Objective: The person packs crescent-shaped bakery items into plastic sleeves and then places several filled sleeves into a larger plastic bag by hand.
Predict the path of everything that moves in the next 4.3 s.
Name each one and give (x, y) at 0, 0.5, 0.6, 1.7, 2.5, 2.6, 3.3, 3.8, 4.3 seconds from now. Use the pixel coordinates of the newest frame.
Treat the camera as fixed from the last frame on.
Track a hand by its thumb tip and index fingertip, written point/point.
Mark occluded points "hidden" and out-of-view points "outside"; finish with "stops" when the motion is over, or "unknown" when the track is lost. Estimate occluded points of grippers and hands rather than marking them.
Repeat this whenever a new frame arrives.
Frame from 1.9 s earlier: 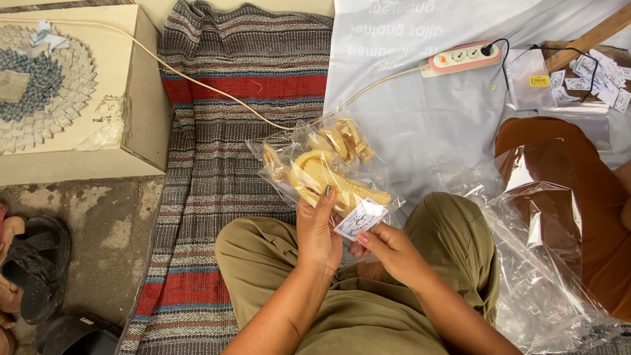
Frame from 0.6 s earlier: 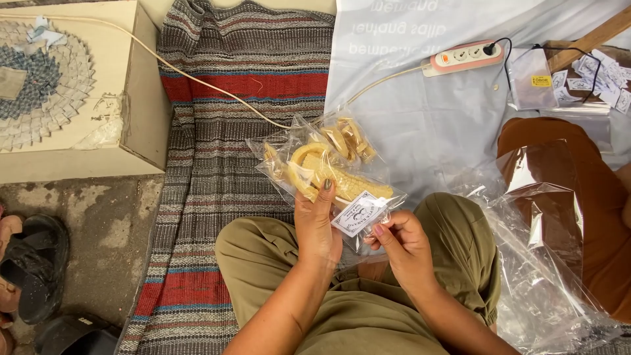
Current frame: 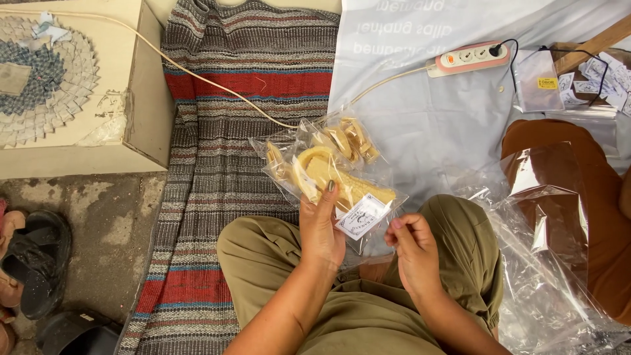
clear labeled sleeve of crescent pastries: (343, 185) (352, 193) (352, 194) (395, 251) (406, 266) (396, 251) (307, 174) (293, 158) (286, 154)
left hand: (336, 186)/(323, 175) (356, 201)/(330, 175) (358, 203)/(333, 174) (359, 217)/(350, 209) (341, 233)/(360, 211) (346, 233)/(365, 207) (374, 269)/(395, 258) (271, 174)/(262, 174) (274, 178)/(269, 177)
right hand: (392, 226)/(393, 229) (372, 245)/(368, 251) (379, 247)/(377, 243) (415, 275)/(415, 224) (428, 290)/(406, 259) (411, 277)/(397, 245) (312, 195)/(317, 184) (295, 196)/(307, 160) (290, 194)/(300, 155)

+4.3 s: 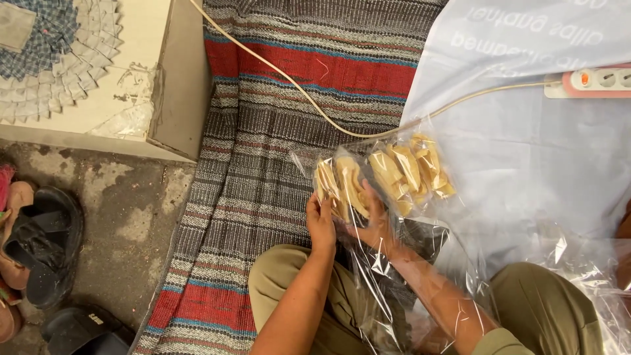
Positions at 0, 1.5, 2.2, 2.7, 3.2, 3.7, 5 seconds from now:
clear labeled sleeve of crescent pastries: hidden (475, 99) (475, 99) (476, 95) (503, 87) outside outside
large clear plastic bag: (402, 237) (400, 238) (395, 239) (391, 231) stops
left hand: (323, 202)/(316, 195) (315, 200)/(314, 199) (303, 202)/(300, 193) (305, 200)/(309, 192) (308, 199)/(310, 191) outside/(465, 261) outside
right hand: (341, 227)/(361, 182) (345, 227)/(362, 178) (422, 338)/(417, 297) (479, 116)/(482, 97) (500, 100)/(515, 99) (592, 317)/(562, 278) outside/(520, 349)

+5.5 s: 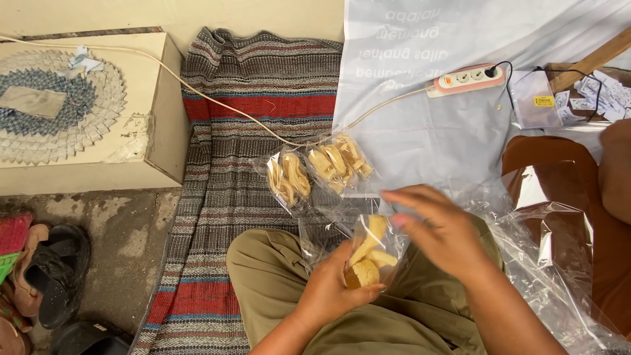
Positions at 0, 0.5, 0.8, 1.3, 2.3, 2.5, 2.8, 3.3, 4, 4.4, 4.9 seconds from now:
clear labeled sleeve of crescent pastries: (369, 256) (377, 270) (386, 239) (362, 200) (361, 227) (370, 223) (472, 200) (417, 284) (360, 237) (330, 202) (311, 170)
large clear plastic bag: (333, 205) (333, 205) (333, 205) (333, 205) (333, 205) (333, 205) (333, 205) (339, 207) (337, 201) (338, 203) (343, 216)
left hand: (382, 288)/(368, 244) (378, 294)/(381, 253) (377, 273)/(368, 228) (381, 245)/(361, 203) (344, 222)/(341, 200) (378, 236)/(364, 209) (386, 273)/(391, 248) (353, 240)/(358, 231) (370, 245)/(380, 226) (376, 259)/(395, 237) (283, 192)/(269, 188)
right hand: (399, 218)/(385, 196) (353, 212)/(360, 216) (381, 182)/(374, 177) (405, 256)/(388, 231) (387, 264)/(388, 231) (395, 265)/(400, 233) (470, 251)/(506, 223) (443, 316)/(432, 278) (368, 266)/(379, 242) (341, 232)/(348, 209) (318, 202)/(325, 181)

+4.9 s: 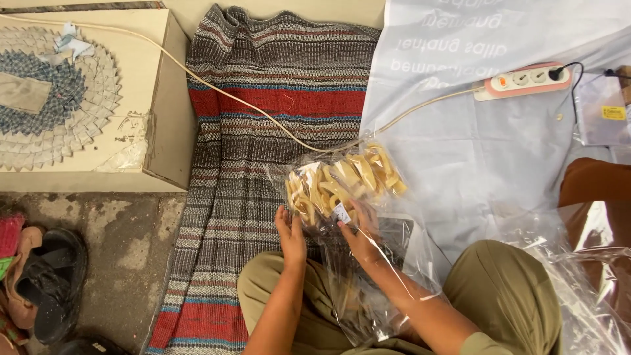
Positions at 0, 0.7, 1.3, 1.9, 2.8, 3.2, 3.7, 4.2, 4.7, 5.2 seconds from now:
left hand: (301, 216)/(284, 207) (303, 203)/(294, 204) (295, 200)/(293, 203) (296, 206)/(291, 208) (291, 201)/(289, 204) (293, 203)/(291, 205) (294, 200)/(292, 205) (297, 204)/(290, 210) stops
right hand: (339, 223)/(349, 200) (336, 222)/(347, 192) (328, 209)/(334, 205) (304, 206)/(316, 187) (320, 244)/(308, 211) (320, 219)/(308, 204) (307, 223)/(306, 203) (318, 229)/(311, 209) (325, 222)/(306, 198) (329, 219)/(316, 214)

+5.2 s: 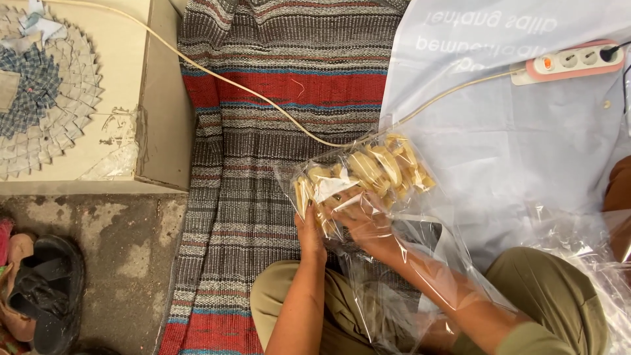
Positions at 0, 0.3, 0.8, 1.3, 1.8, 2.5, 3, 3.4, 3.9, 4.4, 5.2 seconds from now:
left hand: (309, 208)/(300, 214) (309, 210)/(301, 214) (310, 209)/(302, 211) (313, 207)/(296, 207) (320, 206)/(290, 202) (315, 208)/(288, 204) (306, 210)/(281, 205) (301, 277)/(290, 260) (304, 269)/(300, 263) (303, 266)/(300, 261) (429, 182)/(432, 157)
right hand: (346, 223)/(332, 218) (358, 232)/(350, 225) (372, 252)/(375, 241) (351, 249)/(352, 229) (342, 233)/(345, 224) (341, 215)/(325, 205) (353, 239)/(341, 222) (384, 227)/(385, 200) (384, 240)/(385, 223) (397, 216)/(401, 202) (408, 200)/(431, 183)

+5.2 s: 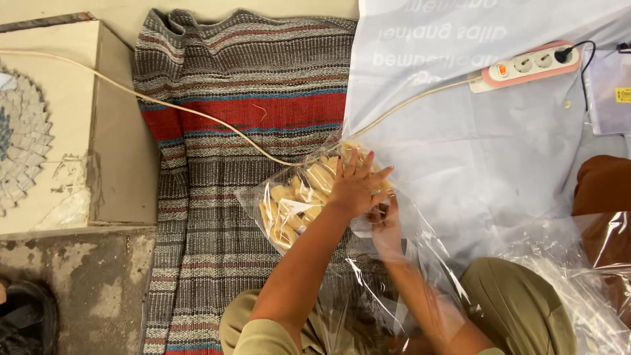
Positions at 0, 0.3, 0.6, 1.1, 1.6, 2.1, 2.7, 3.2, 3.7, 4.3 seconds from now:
large clear plastic bag: (355, 244) (354, 239) (352, 237) (353, 236) (350, 237) (349, 237) (347, 242) (339, 237) (329, 237) (346, 226)
left hand: (389, 192)/(391, 166) (391, 193)/(393, 168) (388, 192)/(391, 166) (386, 192)/(386, 168) (384, 193)/(384, 170) (339, 201)/(336, 171) (263, 217)/(231, 213) (275, 209)/(234, 205) (280, 209)/(236, 205) (298, 211)/(254, 196)
right hand: (371, 210)/(394, 191) (378, 204)/(398, 182) (376, 198)/(378, 202) (371, 205)/(370, 199) (343, 232)/(342, 241) (322, 249)/(322, 241) (314, 265)/(308, 259) (322, 270)/(314, 266) (428, 126)/(419, 128) (261, 164)/(265, 167)

